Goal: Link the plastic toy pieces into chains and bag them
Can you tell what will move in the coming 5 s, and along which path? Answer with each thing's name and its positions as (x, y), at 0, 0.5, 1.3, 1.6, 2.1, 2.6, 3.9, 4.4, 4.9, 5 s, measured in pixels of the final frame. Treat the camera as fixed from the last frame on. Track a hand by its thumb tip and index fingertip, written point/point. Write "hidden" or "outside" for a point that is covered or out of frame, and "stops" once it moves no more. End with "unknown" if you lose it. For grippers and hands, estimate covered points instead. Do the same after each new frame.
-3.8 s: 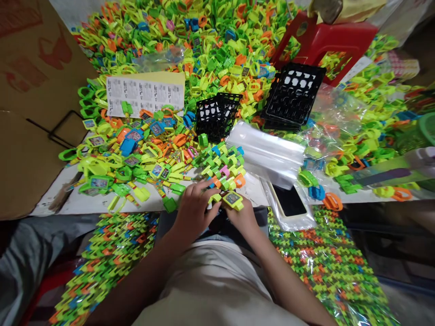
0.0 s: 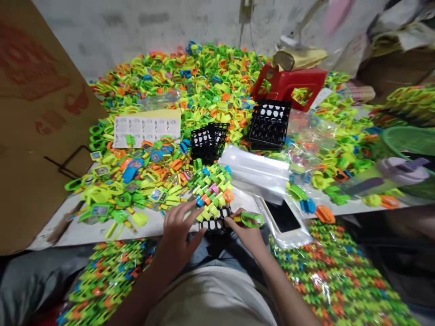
black plastic rack filled with colorful toy watches: (212, 197) (217, 190) (216, 189) (215, 188) (216, 187) (220, 187) (213, 191) (217, 190) stops
green toy watch: (251, 219) (241, 219) hidden hidden hidden hidden hidden hidden hidden hidden
left hand: (200, 227)/(202, 210) (221, 217)/(223, 209) (223, 213)/(226, 198) (221, 215)/(228, 199) (227, 215)/(227, 199) (228, 214)/(227, 196) (216, 218)/(211, 205) (211, 213)/(207, 205) (173, 218)/(171, 208) (175, 217)/(175, 207)
right hand: (229, 217)/(233, 221) (227, 220)/(225, 218) (228, 223)/(221, 225) (225, 222)/(220, 224) (223, 220)/(221, 222) (227, 218)/(226, 224) (219, 217)/(216, 216) (217, 217)/(218, 220) stops

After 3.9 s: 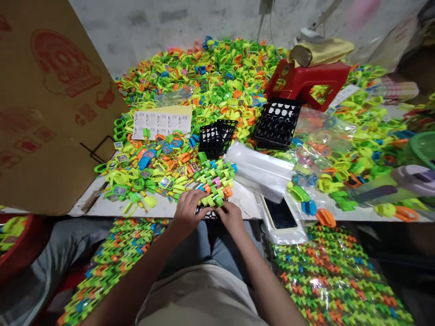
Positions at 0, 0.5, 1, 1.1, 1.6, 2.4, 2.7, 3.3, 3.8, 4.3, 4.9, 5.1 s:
black plastic rack filled with colorful toy watches: (215, 184) (209, 186) (207, 186) (207, 185) (205, 184) (213, 181) (214, 179) (213, 179) (209, 184) (210, 187) stops
green toy watch: (180, 198) (180, 198) (180, 198) (180, 198) (178, 214) (236, 212) (228, 203) (226, 200) (224, 198) (227, 204) stops
left hand: (211, 206)/(208, 194) (208, 201)/(205, 194) (175, 203)/(174, 194) (177, 202)/(178, 194) (185, 219)/(177, 220) (219, 202)/(222, 193) (226, 208)/(221, 194) (229, 198)/(227, 185) (195, 190)/(195, 175) unknown
right hand: (216, 206)/(214, 205) (214, 206)/(215, 209) (214, 205)/(216, 210) (214, 205)/(216, 210) (219, 218)/(220, 210) (225, 208)/(223, 208) (226, 208)/(220, 209) (225, 205)/(224, 210) (221, 206)/(221, 205) (227, 209)/(224, 209) (227, 201)/(224, 202) (227, 201)/(224, 202)

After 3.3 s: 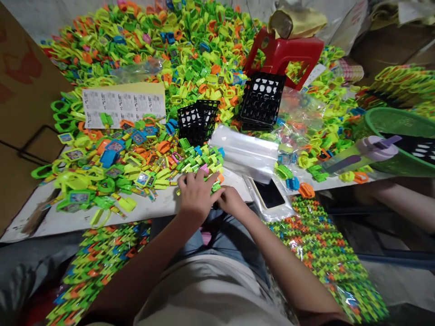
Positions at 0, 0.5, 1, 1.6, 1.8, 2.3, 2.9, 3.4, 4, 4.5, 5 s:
black plastic rack filled with colorful toy watches: (203, 168) (198, 176) (200, 179) (203, 179) (202, 179) (207, 182) (203, 177) (203, 177) (206, 173) stops
green toy watch: (217, 190) (214, 188) (219, 194) (222, 193) (221, 193) (230, 195) (220, 188) (220, 188) (225, 184) stops
yellow toy watch: hidden hidden hidden hidden hidden hidden hidden (187, 244) (210, 214) (212, 212) (197, 212)
left hand: (221, 188)/(218, 173) (182, 184)/(178, 167) unknown
right hand: (216, 195)/(215, 201) (213, 197)/(212, 195) (219, 199)/(216, 200) (218, 191)/(214, 192) (217, 190)/(215, 192) (228, 194)/(221, 190) (206, 222)/(199, 218) (192, 236)/(189, 232) (199, 213)/(195, 211) (198, 212)/(197, 209) (202, 218)/(194, 215)

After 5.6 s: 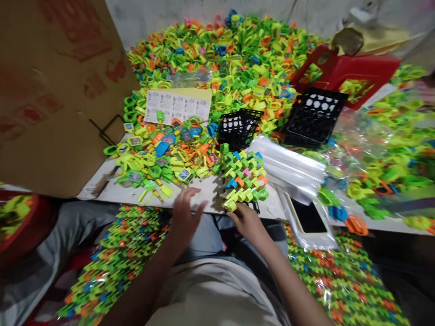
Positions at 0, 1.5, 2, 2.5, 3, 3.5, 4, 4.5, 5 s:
green toy watch: (150, 185) (260, 222) (241, 211) (234, 208) hidden hidden hidden hidden hidden
yellow toy watch: (165, 191) (165, 191) (165, 191) (165, 191) (165, 191) (194, 198) (228, 237) (259, 221) (242, 209)
left hand: (204, 201)/(198, 192) (214, 226)/(213, 218) (236, 215)/(236, 201) (244, 210)/(245, 189) (244, 207)/(245, 190) (197, 201)/(192, 196) (217, 240)/(214, 237) (243, 210)/(245, 201) (250, 212)/(246, 197)
right hand: (228, 212)/(227, 210) (239, 218)/(238, 217) (240, 216)/(234, 213) (237, 215)/(233, 214) (238, 211)/(232, 213) (242, 218)/(241, 212) (215, 241)/(212, 238) (247, 214)/(244, 209) (244, 215)/(237, 214)

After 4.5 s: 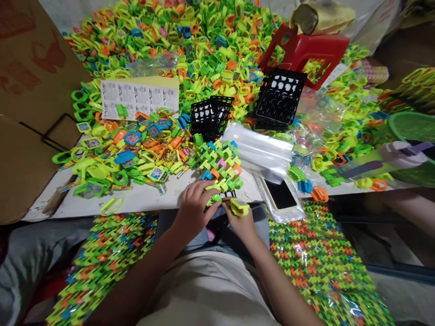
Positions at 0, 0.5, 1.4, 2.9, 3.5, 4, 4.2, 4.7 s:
yellow toy watch: (239, 207) (221, 198) hidden hidden hidden hidden hidden hidden
orange toy watch: hidden hidden hidden (246, 206) (234, 201) (224, 197) (225, 193) (228, 192)
left hand: (217, 201)/(219, 192) (225, 201)/(220, 187) (227, 195)/(224, 180) (219, 205)/(225, 191) (222, 204)/(224, 193) (228, 197)/(228, 180) (231, 195)/(229, 178) (234, 194)/(232, 178)

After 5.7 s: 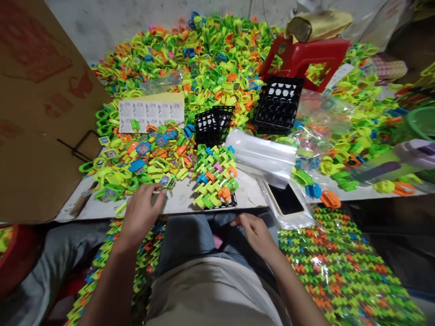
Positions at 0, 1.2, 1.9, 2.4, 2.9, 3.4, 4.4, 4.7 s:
yellow toy watch: (164, 182) (158, 186) (261, 205) (237, 202) (237, 201) hidden hidden hidden
left hand: (166, 190)/(165, 185) (167, 190)/(161, 178) (227, 198)/(230, 187) (231, 205)/(229, 196) (238, 208)/(229, 196) (232, 199)/(236, 184) (189, 178)/(193, 166) (202, 179)/(200, 165)
right hand: (239, 213)/(229, 222) (215, 239)/(206, 233) (239, 200)/(236, 199) (235, 207)/(228, 206) (235, 209)/(228, 206) (234, 206)/(229, 207) (247, 171)/(245, 160) (231, 165)/(234, 154)

